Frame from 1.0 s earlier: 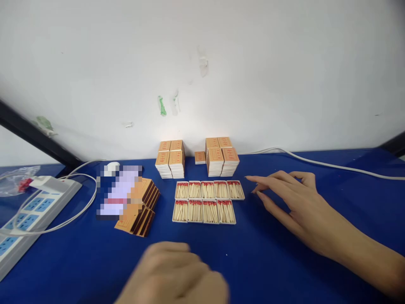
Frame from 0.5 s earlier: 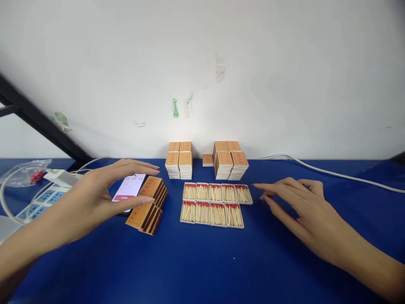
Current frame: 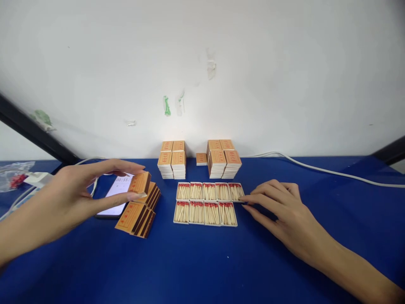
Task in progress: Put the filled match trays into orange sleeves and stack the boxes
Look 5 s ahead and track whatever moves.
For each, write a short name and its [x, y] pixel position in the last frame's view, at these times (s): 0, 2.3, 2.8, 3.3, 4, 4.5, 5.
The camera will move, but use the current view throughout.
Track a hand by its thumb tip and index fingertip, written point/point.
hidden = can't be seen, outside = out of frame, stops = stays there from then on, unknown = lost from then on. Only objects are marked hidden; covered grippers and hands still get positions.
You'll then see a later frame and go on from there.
filled match tray: [237, 192] [249, 199] [250, 199] [251, 198] [235, 244] [236, 252] [238, 253]
right hand: [248, 204]/[242, 201] [251, 205]/[249, 194] [252, 206]/[249, 195] [254, 206]/[251, 195] [245, 248]/[236, 232] [245, 259]/[235, 239] [247, 261]/[231, 241]

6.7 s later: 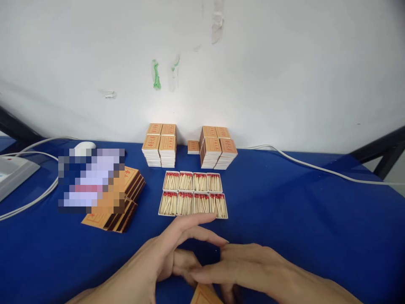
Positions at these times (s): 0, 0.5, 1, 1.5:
orange matchbox sleeve: [206, 296] [220, 288] [216, 277] [216, 219]
filled match tray: hidden [205, 273] [205, 259] [216, 219]
left hand: [210, 267]/[215, 214] outside/[217, 224] [219, 298]/[209, 238] [188, 253]/[183, 193]

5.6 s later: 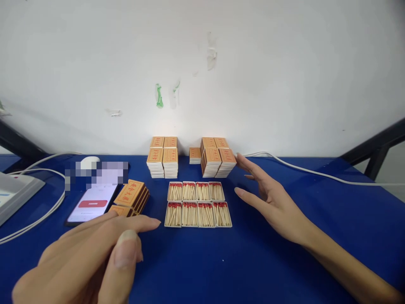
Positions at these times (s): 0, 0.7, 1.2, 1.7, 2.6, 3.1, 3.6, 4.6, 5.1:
orange matchbox sleeve: [130, 193] [130, 193] [131, 195] [207, 280] [203, 270] [204, 270] [204, 264] [205, 264] [204, 254]
filled match tray: [222, 215] [222, 215] [222, 215] [222, 215] [223, 214] [225, 214] [226, 214] [232, 211] [237, 214]
right hand: [238, 187]/[237, 154] [238, 184]/[238, 154] [240, 187]/[232, 184] [228, 198]/[233, 206] [224, 205]/[235, 215] [228, 205]/[233, 211] [228, 206]/[232, 209] [238, 218]/[236, 210] [240, 220]/[240, 217]

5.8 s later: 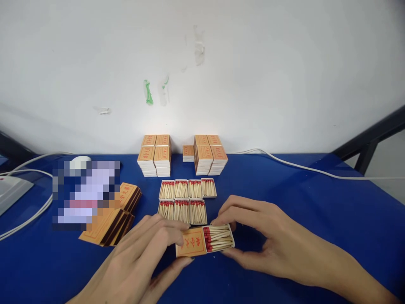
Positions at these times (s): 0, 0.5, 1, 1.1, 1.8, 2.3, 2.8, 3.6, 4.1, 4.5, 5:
orange matchbox sleeve: [191, 242] [190, 240] [187, 237] [188, 238] [190, 237] [189, 234] [189, 235] [190, 238] [194, 248] [198, 271] [204, 300]
filled match tray: [219, 237] [219, 237] [218, 236] [219, 236] [218, 232] [216, 229] [217, 230] [217, 234] [216, 250] [222, 283] outside
left hand: [179, 252]/[186, 246] [182, 249]/[187, 244] [183, 243]/[187, 231] [184, 245]/[187, 229] [184, 250]/[183, 234] [182, 245]/[179, 237] [182, 247]/[175, 244] [183, 253]/[179, 251] [187, 264]/[187, 254] [194, 281]/[190, 258] outside/[193, 221]
right hand: [225, 247]/[214, 236] [225, 249]/[210, 235] [223, 247]/[207, 227] [223, 246]/[207, 227] [225, 243]/[206, 221] [229, 240]/[210, 234] [230, 241]/[211, 225] [230, 245]/[210, 229] [220, 272]/[208, 231] outside/[193, 249] outside/[185, 278]

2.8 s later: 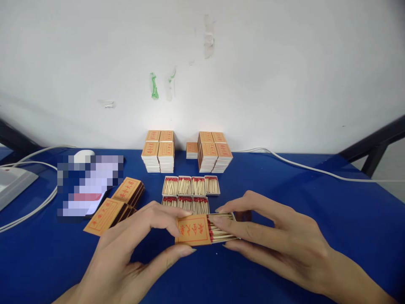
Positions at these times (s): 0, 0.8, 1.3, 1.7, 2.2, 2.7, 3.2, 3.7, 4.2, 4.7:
orange matchbox sleeve: [193, 231] [195, 234] [199, 244] [203, 266] [209, 296] [209, 273] [203, 263] [198, 265] [192, 262] [192, 263]
filled match tray: [222, 227] [221, 231] [221, 247] [228, 280] outside [209, 273] [203, 263] [193, 242] [188, 242] [187, 245]
left hand: [186, 242]/[179, 240] [187, 248]/[184, 246] [191, 259]/[192, 250] [198, 276]/[196, 254] outside/[198, 217] [203, 266]/[198, 214] [205, 257]/[197, 225] [206, 260]/[199, 229] [202, 258]/[200, 258] [201, 254]/[203, 252]
right hand: [235, 238]/[215, 222] [234, 242]/[215, 225] [224, 269]/[214, 228] outside/[199, 245] outside/[190, 273] [203, 294]/[190, 247] [197, 287]/[191, 241] [198, 284]/[193, 240] [201, 279]/[192, 237] [200, 280]/[192, 240]

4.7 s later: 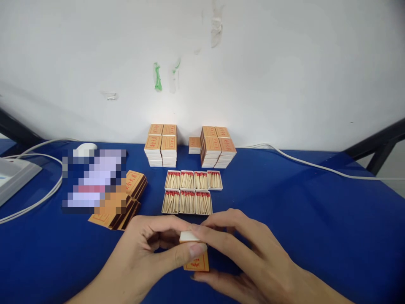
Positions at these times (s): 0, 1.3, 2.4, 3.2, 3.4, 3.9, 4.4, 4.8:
orange matchbox sleeve: [195, 253] [227, 214] [241, 187] [232, 202] [239, 198] [249, 193] stops
orange matchbox sleeve: [108, 209] [108, 209] [108, 209] [181, 238] [206, 273] [205, 272] [204, 272] [204, 269]
filled match tray: [215, 180] [215, 180] [215, 180] [215, 180] [215, 180] [215, 180] [216, 179] [221, 188]
left hand: [204, 246]/[206, 243] [203, 231]/[205, 236] [141, 194]/[133, 171] [171, 238]/[181, 210] [198, 263]/[214, 248] [203, 269]/[219, 252] [201, 265]/[217, 255] [200, 261]/[216, 249]
right hand: [203, 270]/[195, 232] [222, 232]/[216, 206] [237, 194]/[232, 175] [231, 212]/[222, 186] [235, 207]/[226, 183] [234, 191]/[226, 179] [228, 189]/[220, 190] [238, 193]/[233, 194]

